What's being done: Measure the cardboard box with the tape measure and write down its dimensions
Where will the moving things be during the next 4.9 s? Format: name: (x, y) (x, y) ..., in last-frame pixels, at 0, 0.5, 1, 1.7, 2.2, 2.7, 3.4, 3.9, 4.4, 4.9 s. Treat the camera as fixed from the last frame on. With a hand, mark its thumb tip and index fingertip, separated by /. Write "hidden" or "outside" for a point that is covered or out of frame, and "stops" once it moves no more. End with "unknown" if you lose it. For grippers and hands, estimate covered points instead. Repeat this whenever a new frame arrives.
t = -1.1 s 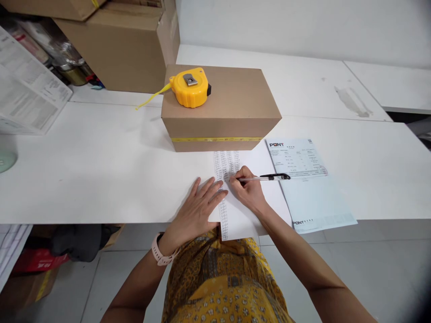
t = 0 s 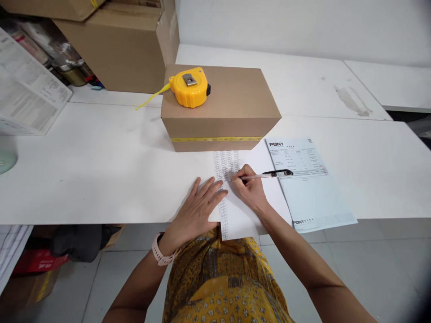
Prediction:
pen with black cap: (263, 175) (262, 175) (261, 174) (261, 173) (262, 173) (261, 174) (261, 173) (262, 175) (281, 189) (291, 204)
left hand: (221, 217)/(226, 193) (223, 218)/(227, 194) (223, 218)/(227, 194) (222, 218)/(226, 193) (221, 218)/(226, 194) (222, 218)/(227, 194) (222, 219)/(227, 193) (222, 219)/(227, 194) (222, 220)/(226, 193) (204, 106)/(183, 61)
right hand: (232, 177)/(240, 180) (231, 177)/(240, 180) (231, 177)/(240, 179) (233, 176)/(241, 179) (233, 177)/(241, 179) (233, 176)/(241, 179) (233, 177)/(242, 180) (233, 175)/(242, 179) (278, 172)/(265, 162) (278, 172)/(268, 161)

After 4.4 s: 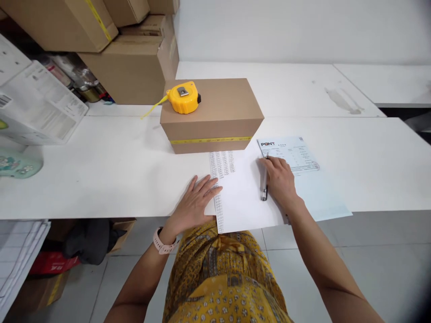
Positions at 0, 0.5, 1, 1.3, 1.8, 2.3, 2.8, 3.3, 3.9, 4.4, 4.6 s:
yellow tape measure: (184, 98) (184, 97) (213, 154) (214, 149) (124, 89) (142, 100) (146, 98) (143, 104) (230, 159) (235, 171) (211, 168)
left hand: (218, 215)/(222, 190) (195, 112)/(177, 79) (226, 165)/(216, 133) (233, 169)/(220, 131) (124, 81)/(123, 81) (137, 88)/(141, 92) (143, 83)/(148, 89) (149, 106)/(153, 101) (238, 130)/(240, 147) (247, 148)/(244, 158) (216, 153)/(212, 150)
right hand: (270, 169)/(259, 161) (271, 170)/(261, 159) (281, 167)/(267, 160) (267, 141)/(240, 150) (281, 86)/(290, 88) (255, 92)/(262, 93) (247, 96)/(247, 102) (259, 77)/(259, 87) (212, 76)/(216, 82) (213, 76)/(219, 81) (234, 53)/(234, 65)

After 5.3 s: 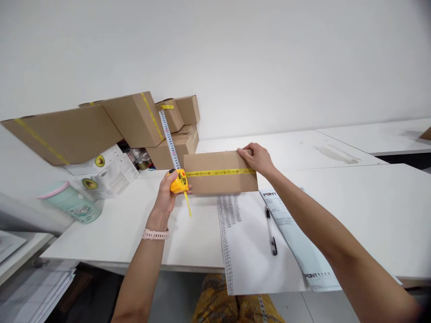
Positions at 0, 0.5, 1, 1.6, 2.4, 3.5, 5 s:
yellow tape measure: (178, 181) (223, 220) (230, 231) (232, 232) (240, 308) (205, 172) (206, 167)
cardboard box with yellow tape stripe: (221, 173) (219, 164) (219, 164) (219, 164) (222, 176) stops
left hand: (179, 173)/(180, 173) (231, 213)/(226, 209) (234, 220)/(231, 218) (239, 226)/(233, 218) outside/(241, 279) (215, 185)/(206, 162) (231, 235)/(237, 214)
right hand: (239, 150)/(243, 154) (238, 142)/(231, 140) (235, 146)/(221, 141) (231, 145)/(222, 140) (254, 172)/(243, 167) (262, 217)/(266, 210) (236, 218)/(244, 226)

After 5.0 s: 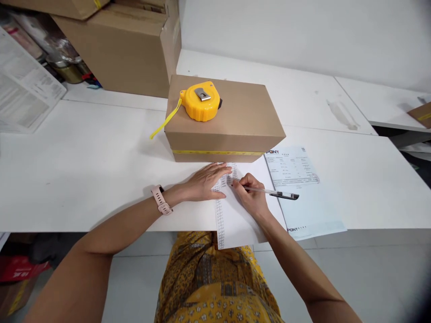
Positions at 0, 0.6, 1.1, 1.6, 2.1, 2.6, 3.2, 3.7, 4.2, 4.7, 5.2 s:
pen with black cap: (267, 191) (267, 193) (268, 192) (267, 191) (267, 192) (268, 189) (268, 183) stops

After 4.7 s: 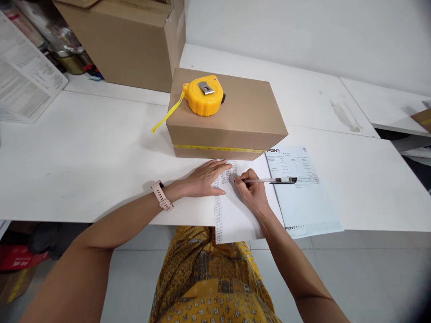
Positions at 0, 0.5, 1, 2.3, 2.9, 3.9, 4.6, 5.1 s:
yellow tape measure: (205, 95) (205, 95) (205, 95) (202, 92) (236, 141) hidden (141, 90) (145, 133)
pen with black cap: (267, 180) (267, 180) (268, 180) (265, 187) (272, 193) stops
left hand: (222, 193)/(233, 169) (223, 193)/(233, 169) (223, 193)/(234, 168) (217, 117)/(215, 88) (271, 170)/(263, 124) unknown
right hand: (235, 178)/(242, 183) (236, 178)/(243, 183) (236, 178)/(243, 183) (279, 182)/(271, 167) (304, 174)/(286, 161) (276, 103)/(274, 115) (271, 102)/(273, 114) (291, 80)/(289, 94)

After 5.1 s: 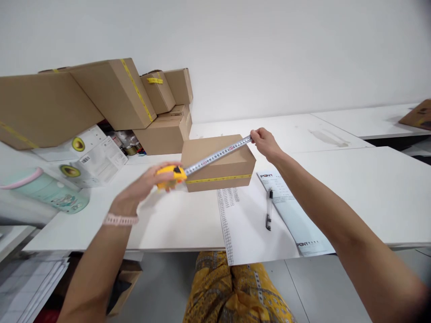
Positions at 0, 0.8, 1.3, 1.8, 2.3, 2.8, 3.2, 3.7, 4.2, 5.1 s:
yellow tape measure: (171, 176) (235, 202) (231, 200) (181, 185) (223, 198) (230, 205) (231, 205) (231, 214) hidden hidden
cardboard box with yellow tape stripe: (218, 163) (218, 163) (218, 163) (220, 161) (217, 143) (217, 143) (217, 143) (217, 146) (217, 161) (217, 161)
left hand: (181, 177)/(185, 170) (237, 186)/(240, 193) (231, 187)/(235, 191) (182, 176)/(180, 173) (227, 193)/(222, 187) (236, 201)/(232, 195) (240, 204)/(232, 195) (238, 214)/(230, 199) unknown
right hand: (249, 132)/(251, 139) (219, 133)/(221, 138) (223, 124)/(224, 130) (245, 155)/(245, 147) (235, 117)/(233, 125) (233, 122)/(220, 121) (232, 123)/(221, 121) (229, 124)/(225, 122) (248, 162)/(240, 155) (264, 199)/(267, 200)

